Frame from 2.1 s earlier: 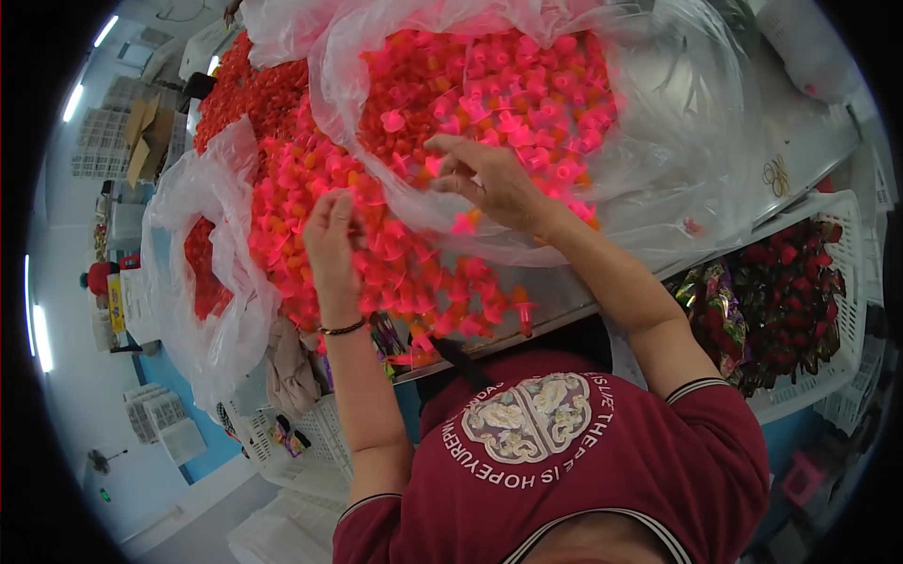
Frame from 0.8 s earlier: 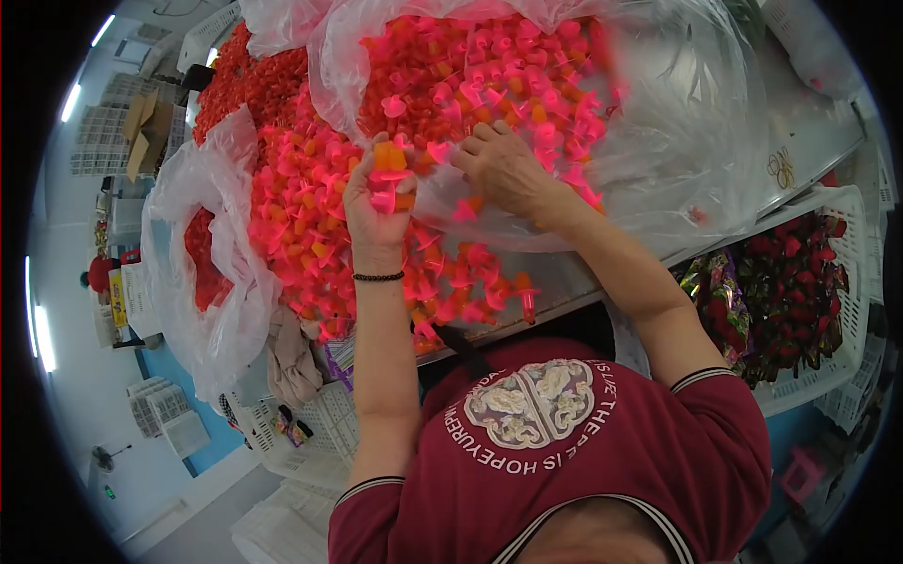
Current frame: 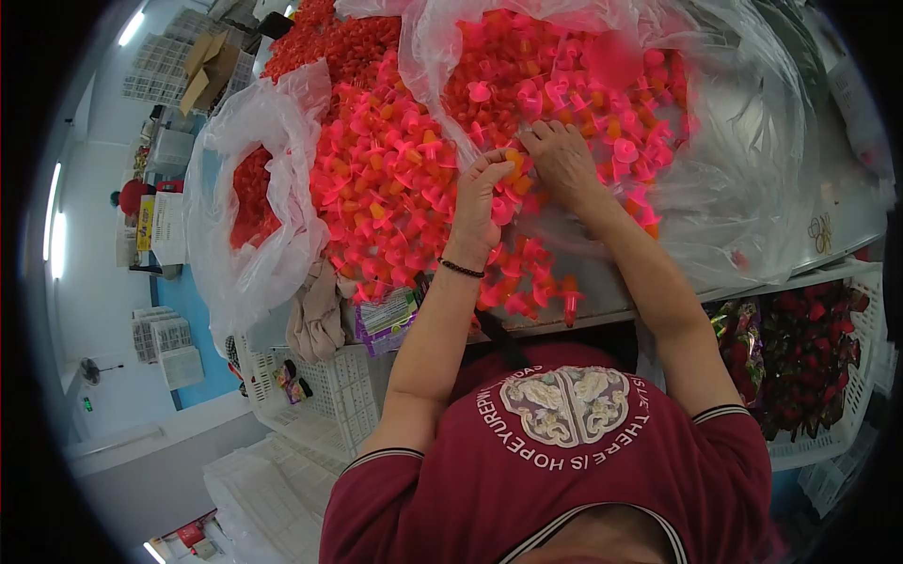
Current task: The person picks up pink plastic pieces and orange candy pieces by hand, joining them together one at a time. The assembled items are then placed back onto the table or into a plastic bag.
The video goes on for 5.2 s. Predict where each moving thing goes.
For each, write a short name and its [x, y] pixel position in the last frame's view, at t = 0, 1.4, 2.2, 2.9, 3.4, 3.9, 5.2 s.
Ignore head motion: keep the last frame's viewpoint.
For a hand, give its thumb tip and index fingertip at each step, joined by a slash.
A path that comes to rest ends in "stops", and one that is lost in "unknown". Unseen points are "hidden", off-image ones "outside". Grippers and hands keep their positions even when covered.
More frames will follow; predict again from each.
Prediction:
handful of pink and orange pacifier candies: [511, 183] [499, 179] [501, 179] [515, 171] [518, 172] [512, 171] [498, 166]
left hand: [508, 162]/[512, 146] [483, 153]/[501, 146] [478, 151]/[501, 150] [513, 159]/[510, 139] [509, 156]/[508, 141] [501, 152]/[502, 142] [503, 164]/[498, 135]
right hand: [533, 160]/[523, 131] [530, 157]/[523, 135] [541, 134]/[536, 144] [552, 123]/[550, 141] [542, 132]/[542, 150] [531, 139]/[533, 174] [531, 153]/[519, 142]

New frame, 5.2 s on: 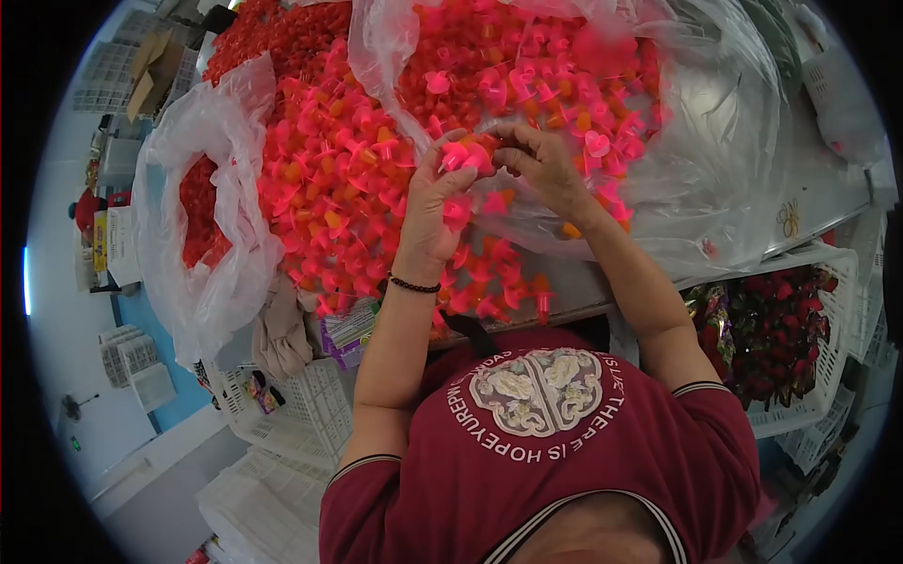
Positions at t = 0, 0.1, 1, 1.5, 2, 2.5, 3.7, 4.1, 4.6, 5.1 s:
pink pacifier piece with orange candy: hidden hidden hidden hidden hidden hidden [277, 164] [431, 145] [444, 168] [457, 182]
left hand: [470, 167]/[463, 134] [479, 169]/[467, 131] [471, 161]/[479, 157] [452, 155]/[476, 164] [458, 163]/[482, 169] [455, 160]/[478, 162] [298, 155]/[292, 152] [456, 150]/[451, 135] [463, 177]/[461, 152] [462, 196]/[452, 158]
right hand: [499, 152]/[486, 140] [499, 153]/[486, 141] [512, 138]/[496, 134] [502, 152]/[493, 135] [511, 153]/[498, 150] [503, 158]/[486, 159] [502, 150]/[499, 139] [485, 150]/[471, 134] [487, 152]/[481, 139] [503, 164]/[488, 159]

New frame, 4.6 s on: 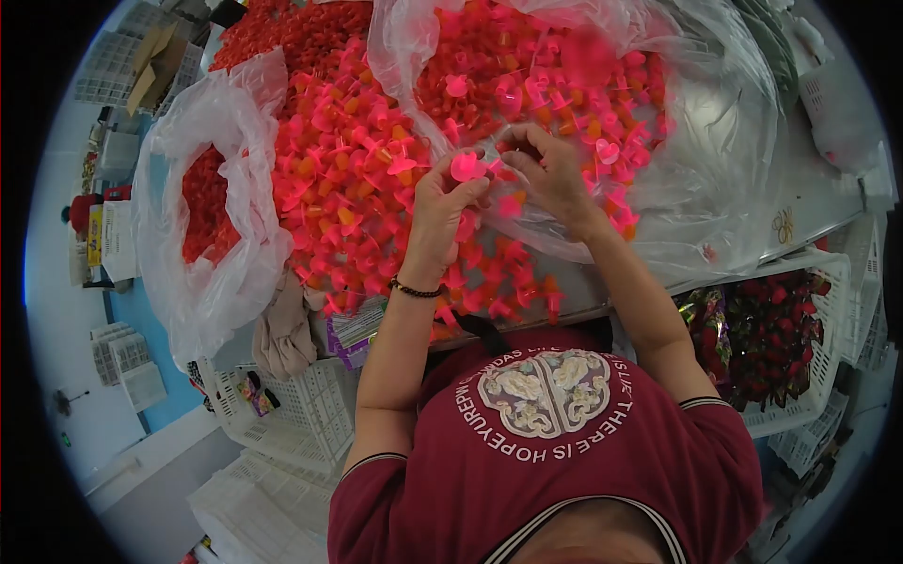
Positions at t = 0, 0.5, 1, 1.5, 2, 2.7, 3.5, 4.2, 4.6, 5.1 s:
pink pacifier piece with orange candy: [466, 168] [478, 182] [484, 180] [488, 183] [491, 182] [475, 207] hidden hidden hidden hidden
pink pacifier piece with orange candy: hidden hidden hidden hidden hidden hidden [431, 194] [464, 192] stops
left hand: [485, 177]/[482, 153] [482, 196]/[474, 158] [480, 201]/[484, 161] [486, 202]/[491, 160] [473, 198]/[487, 160] [474, 217]/[471, 181] [430, 196]/[434, 162] [473, 210]/[465, 177] [475, 213]/[463, 178] [456, 209]/[452, 174]
right hand: [507, 154]/[501, 142] [524, 166]/[509, 160] [515, 185]/[506, 163] [521, 189]/[506, 178] [522, 181]/[507, 189] [490, 204]/[492, 226] [504, 154]/[497, 135] [498, 156]/[496, 147] [492, 169]/[491, 157] [481, 184]/[487, 164]

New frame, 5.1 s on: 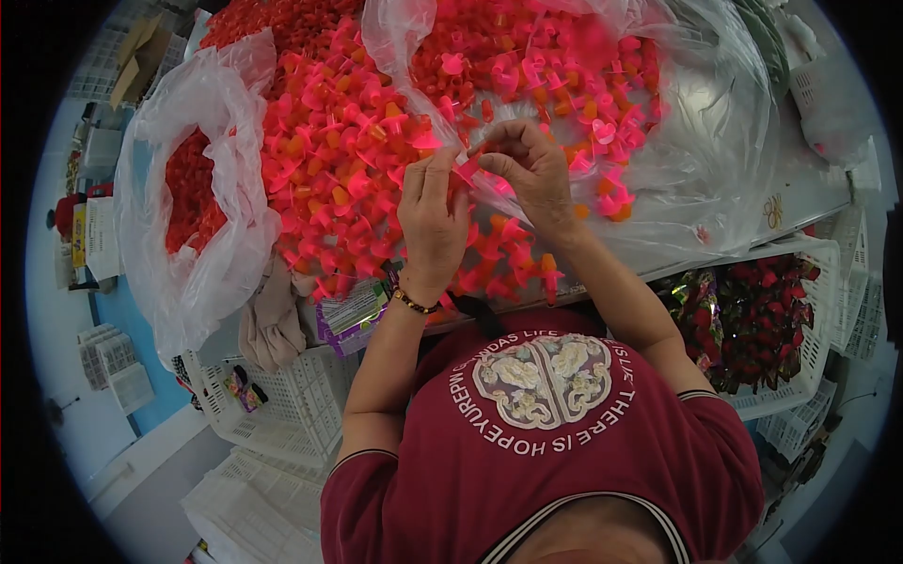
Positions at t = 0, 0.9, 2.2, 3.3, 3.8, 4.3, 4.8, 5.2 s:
pink pacifier piece with orange candy: hidden hidden hidden [477, 159] [467, 157] [479, 173] [497, 198] [496, 201]
small red plastic cap: hidden hidden hidden [503, 145] [508, 148] [503, 166] [516, 172] [510, 184]
left hand: [454, 184]/[453, 146] [478, 195]/[459, 160] [500, 187]/[508, 156] [485, 163]/[484, 139] [483, 162]/[479, 137] [476, 180]/[491, 166] [481, 200]/[514, 197] [478, 201]/[511, 206]
right hand: [481, 158]/[487, 138] [487, 161]/[489, 165] [519, 155]/[511, 147] [511, 154]/[510, 150] [508, 160]/[515, 156] [517, 178]/[522, 166] [530, 160]/[528, 150] [526, 174]/[521, 170]

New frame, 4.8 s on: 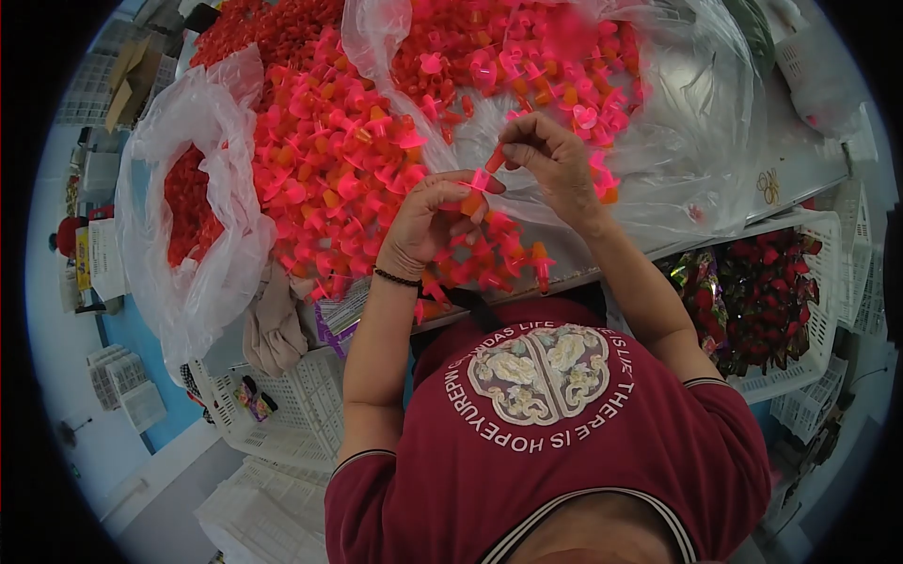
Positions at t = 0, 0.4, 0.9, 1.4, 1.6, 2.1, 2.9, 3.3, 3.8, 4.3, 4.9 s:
pink pacifier piece with orange candy: [478, 188] [478, 191] [440, 212] hidden hidden hidden hidden hidden hidden hidden hidden
pink pacifier piece with orange candy: hidden hidden hidden [357, 186] [412, 179] [449, 159] [473, 171] [470, 176] [473, 186] hidden hidden
small red plastic cap: hidden hidden hidden hidden hidden [475, 140] [485, 147] [480, 153] [478, 168] hidden hidden
left hand: [462, 190]/[495, 186] [460, 192]/[493, 195] [424, 213]/[437, 208] [373, 185]/[360, 159] [429, 183]/[425, 156] [461, 170]/[462, 137] [480, 183]/[480, 153] [476, 183]/[482, 157] [475, 189]/[488, 182] [447, 200]/[443, 181] [364, 142]/[341, 116]
right hand: [507, 148]/[505, 138] [506, 162]/[501, 158] [486, 192]/[478, 186] [517, 113]/[513, 105] [452, 92]/[438, 79] [488, 140]/[479, 123] [499, 128]/[492, 136] [490, 142]/[484, 142] [490, 152]/[478, 159] [437, 159]/[449, 166] [448, 109]/[438, 89]

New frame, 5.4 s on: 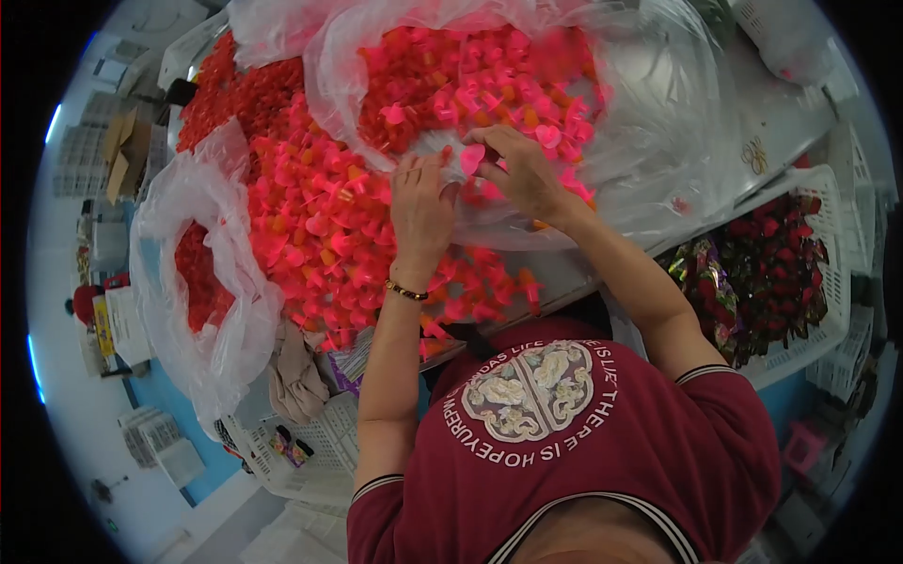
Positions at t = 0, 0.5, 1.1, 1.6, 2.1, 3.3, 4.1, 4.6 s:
pink plastic pacifier base: [473, 158] [811, 365] hidden hidden hidden hidden hidden hidden
handful of pink and orange pacifier candies: hidden hidden hidden hidden hidden [420, 188] [455, 202] [448, 211]
left hand: [452, 183]/[436, 153] [417, 123]/[411, 101] [482, 170]/[483, 154] [523, 186]/[522, 157] [498, 200]/[501, 177] [408, 172]/[413, 159] [455, 181]/[472, 171] [426, 177]/[463, 171]
right hand: [480, 164]/[471, 136] [811, 355]/[813, 360] [768, 406]/[766, 411] [687, 154]/[682, 144] [440, 145]/[435, 140] [452, 132]/[446, 116] [475, 187]/[456, 164] [501, 168]/[486, 145]

